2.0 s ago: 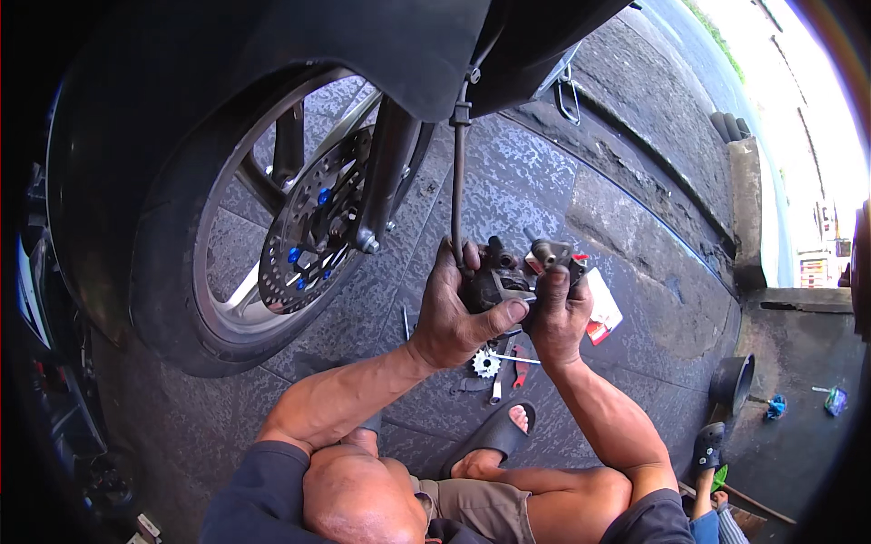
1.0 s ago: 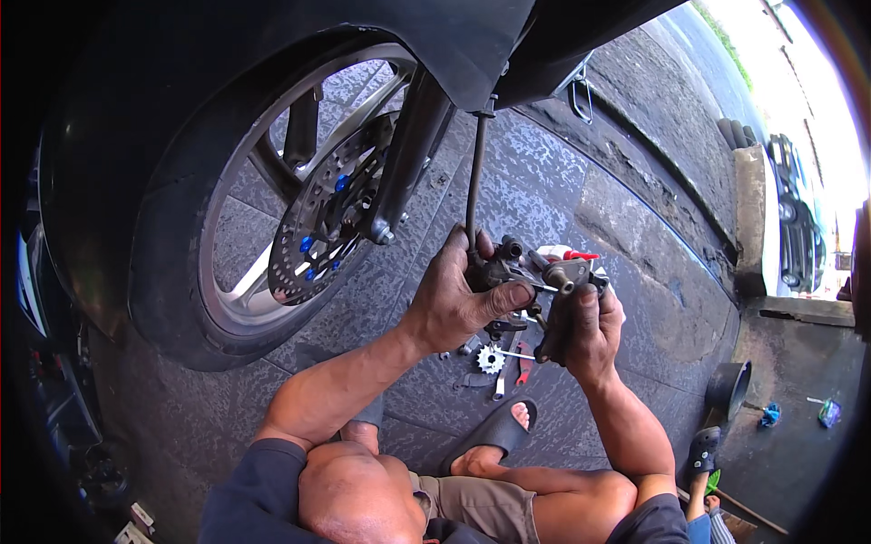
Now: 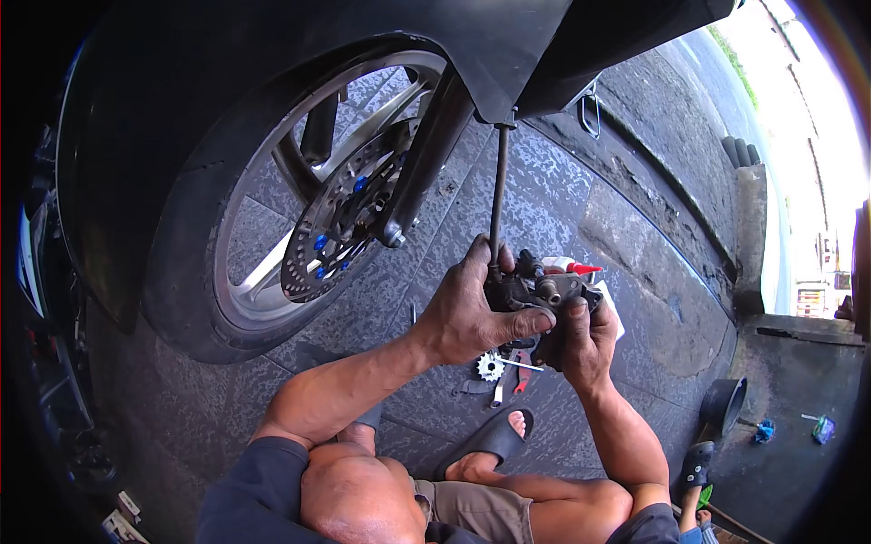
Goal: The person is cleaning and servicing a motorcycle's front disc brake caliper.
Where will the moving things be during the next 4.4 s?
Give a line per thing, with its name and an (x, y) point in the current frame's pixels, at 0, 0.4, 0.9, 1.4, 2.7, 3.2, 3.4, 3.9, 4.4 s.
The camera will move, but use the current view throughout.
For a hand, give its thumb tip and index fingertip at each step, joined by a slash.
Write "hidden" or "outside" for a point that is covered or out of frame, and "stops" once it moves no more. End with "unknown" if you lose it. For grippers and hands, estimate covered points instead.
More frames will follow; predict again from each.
black brake caliper: (517, 287) (516, 287) (518, 293) (521, 293) (495, 286) (475, 295) (470, 309) (462, 302) (454, 289)
caliper mounting bracket: (565, 302) (554, 308) (556, 313) (559, 314) (506, 309) (476, 356) (485, 364) (476, 348) (471, 320)
left hand: (545, 325)/(508, 267) (533, 300)/(500, 258) (545, 324)/(541, 260) (546, 325)/(542, 260) (490, 276)/(500, 232) (459, 177)/(533, 248) (460, 205)/(528, 260) (450, 213)/(498, 257) (460, 226)/(473, 240)
right hand: (576, 300)/(552, 287) (547, 313)/(543, 284) (517, 351)/(523, 303) (520, 347)/(523, 303) (505, 351)/(535, 294) (519, 419)/(465, 291) (527, 400)/(477, 299) (498, 336)/(494, 267) (415, 369)/(407, 347)

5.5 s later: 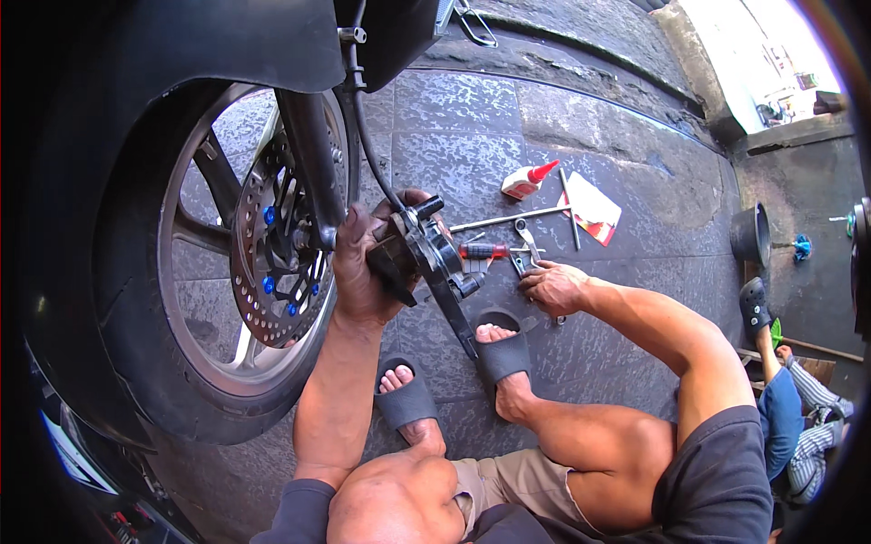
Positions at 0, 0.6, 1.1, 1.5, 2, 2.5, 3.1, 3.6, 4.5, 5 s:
black brake caliper: (415, 250) (408, 257) (403, 254) (399, 248) (388, 220) (416, 189) (481, 156) (480, 165) (501, 187) (440, 183)
caliper mounting bracket: (442, 286) (380, 286) (364, 286) (338, 276) (338, 246) (382, 205) (466, 144) (482, 170) (517, 210) (424, 203)
brake pad: hidden hidden hidden hidden (433, 211) (430, 159) (500, 196) (486, 208) (482, 198) hidden
left hand: (343, 204)/(424, 194) (336, 226)/(407, 203) (303, 241)/(396, 200) (357, 228)/(393, 180) (340, 219)/(379, 175) (353, 201)/(407, 165) (418, 151)/(456, 138) (459, 176)/(471, 159) (494, 193)/(474, 170) (422, 182)/(432, 166)
right hand: (535, 304)/(531, 296) (484, 240)/(482, 233) (491, 234)/(491, 226) (524, 294)/(510, 292) (426, 218)/(432, 208) (419, 163)/(426, 163) (514, 213)/(526, 195) (514, 234)/(512, 215) (508, 214)/(497, 212) (521, 243)/(510, 227)

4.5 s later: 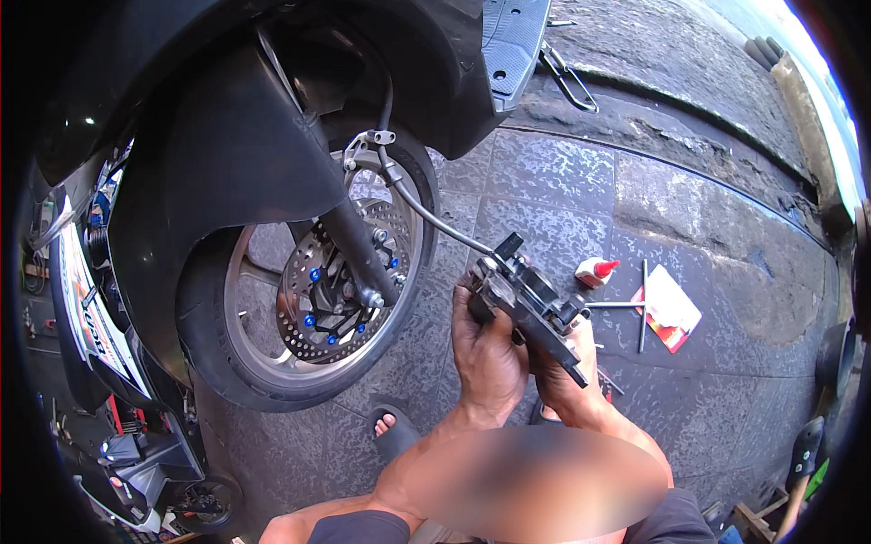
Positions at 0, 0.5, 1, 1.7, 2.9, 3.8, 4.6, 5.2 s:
black brake caliper: (524, 288) (467, 273) (463, 274) (458, 275) (438, 278) (455, 265) (470, 263) (483, 270)
caliper mounting bracket: (531, 316) (448, 289) (440, 289) (443, 277) (395, 297) (430, 276) (464, 264) (503, 256)
silver brake pad pin: hidden (558, 327) (508, 299) (515, 276) (581, 176) hidden hidden hidden
red and black screwdriver: (532, 336) (532, 336) (532, 336) (532, 336) (532, 336) (546, 334) (582, 322) (582, 322)
left hand: (509, 295)/(501, 267) (448, 270)/(466, 254) (425, 273)/(460, 256) (413, 266)/(452, 253) (387, 269)/(440, 251) (403, 265)/(440, 240) (431, 270)/(458, 245) (456, 276)/(476, 247)
right hand: (522, 317)/(519, 310) (552, 339)/(551, 320) (525, 302)/(513, 291) (555, 277)/(543, 267) (584, 182)/(585, 171) (580, 344)/(575, 329) (580, 362)/(588, 335) (579, 360)/(590, 340)

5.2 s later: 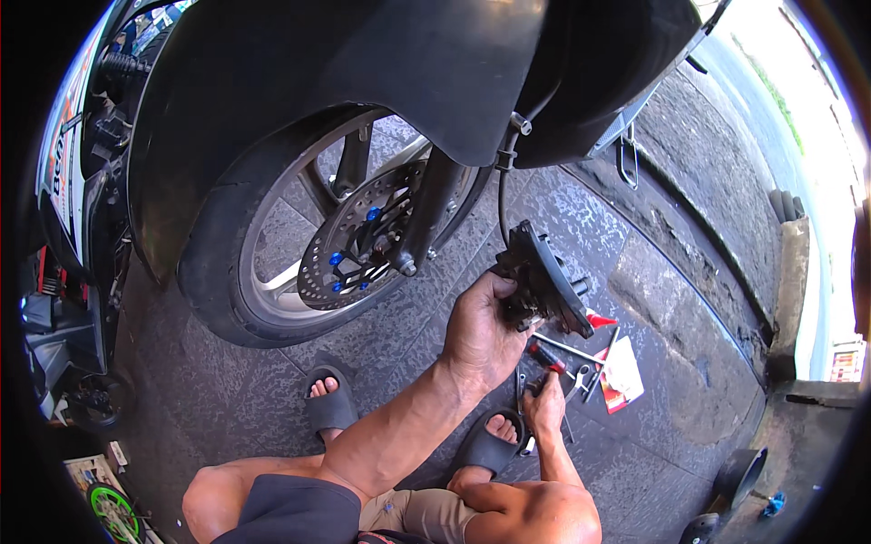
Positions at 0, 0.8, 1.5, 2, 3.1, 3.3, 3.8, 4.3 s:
black brake caliper: (531, 283) (544, 283) (548, 287) (554, 289) (561, 305) (563, 313) (542, 296) (537, 309)
caliper mounting bracket: (555, 279) (573, 279) (578, 285) (573, 293) (611, 308) (615, 318) (597, 293) (586, 291)
brake pad: (535, 385) (563, 325) (559, 314) hidden hidden hidden (567, 300) (571, 319)
left hand: (505, 278)/(532, 260) (528, 288)/(540, 267) (533, 290)/(539, 260) (540, 286)/(545, 261) (558, 366)/(534, 256) (562, 367)/(537, 258) (555, 356)/(533, 271) (555, 367)/(534, 274)
right hand: (531, 389)/(546, 376) (562, 348)/(569, 335) (567, 330)/(574, 318) (556, 329)/(569, 319) (577, 340)/(592, 315) (573, 350)/(591, 326) (614, 370)/(615, 347) (606, 326)/(578, 288)

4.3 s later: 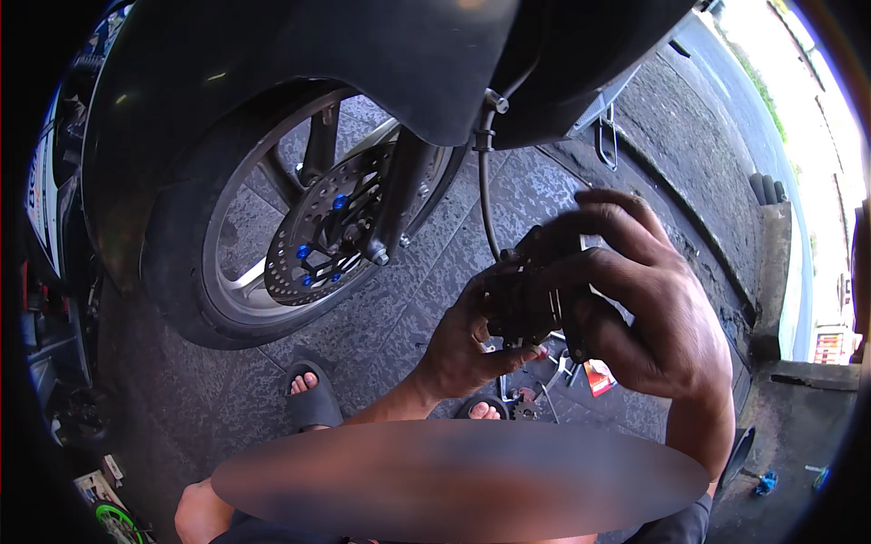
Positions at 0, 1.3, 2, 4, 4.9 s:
black brake caliper: (520, 299) hidden (515, 274) (492, 257) (499, 249)
caliper mounting bracket: (572, 279) hidden (557, 252) (475, 233) (518, 216)
brake pad: (555, 307) hidden (533, 287) hidden (511, 268)
left hand: (540, 358)/(515, 261) (529, 348)/(507, 261) (481, 288)/(518, 251) (454, 252)/(512, 247) (499, 302)/(515, 245)
right hand: (596, 318)/(565, 277) (484, 288)/(509, 269) (538, 358)/(570, 300) (531, 390)/(534, 387) (599, 327)/(600, 316)

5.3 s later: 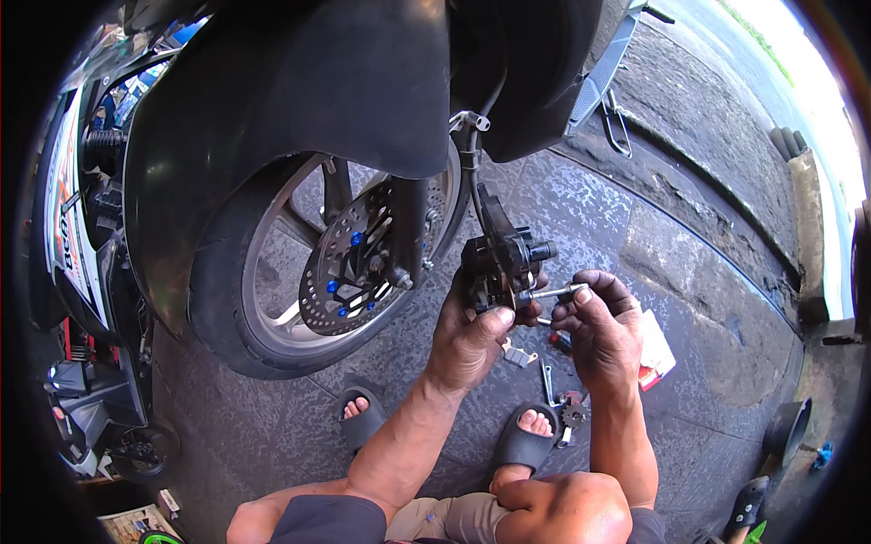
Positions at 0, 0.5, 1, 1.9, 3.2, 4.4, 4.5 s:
black brake caliper: (501, 265) (511, 272) (514, 277) (522, 286) (543, 310) (541, 305) (536, 301)
caliper mounting bracket: (501, 234) (524, 242) (540, 256) (542, 272) (597, 304) (581, 311) (575, 311)
silver brake pad pin: (555, 292) (549, 299) hidden hidden (621, 310) (617, 319) (609, 319)
brake pad: (506, 279) (514, 280) (527, 286) hidden hidden hidden hidden
left hand: (506, 312)/(515, 257) (529, 322)/(517, 263) (541, 330)/(519, 262) (541, 343)/(520, 266) (563, 353)/(534, 272) (530, 332)/(535, 274) (528, 314)/(533, 272)
right hand: (583, 290)/(579, 276) (578, 294)/(565, 286) (572, 295)/(555, 302) (573, 297)/(560, 326) (625, 293)/(590, 302) (586, 334)/(582, 322) (583, 332)/(579, 321)

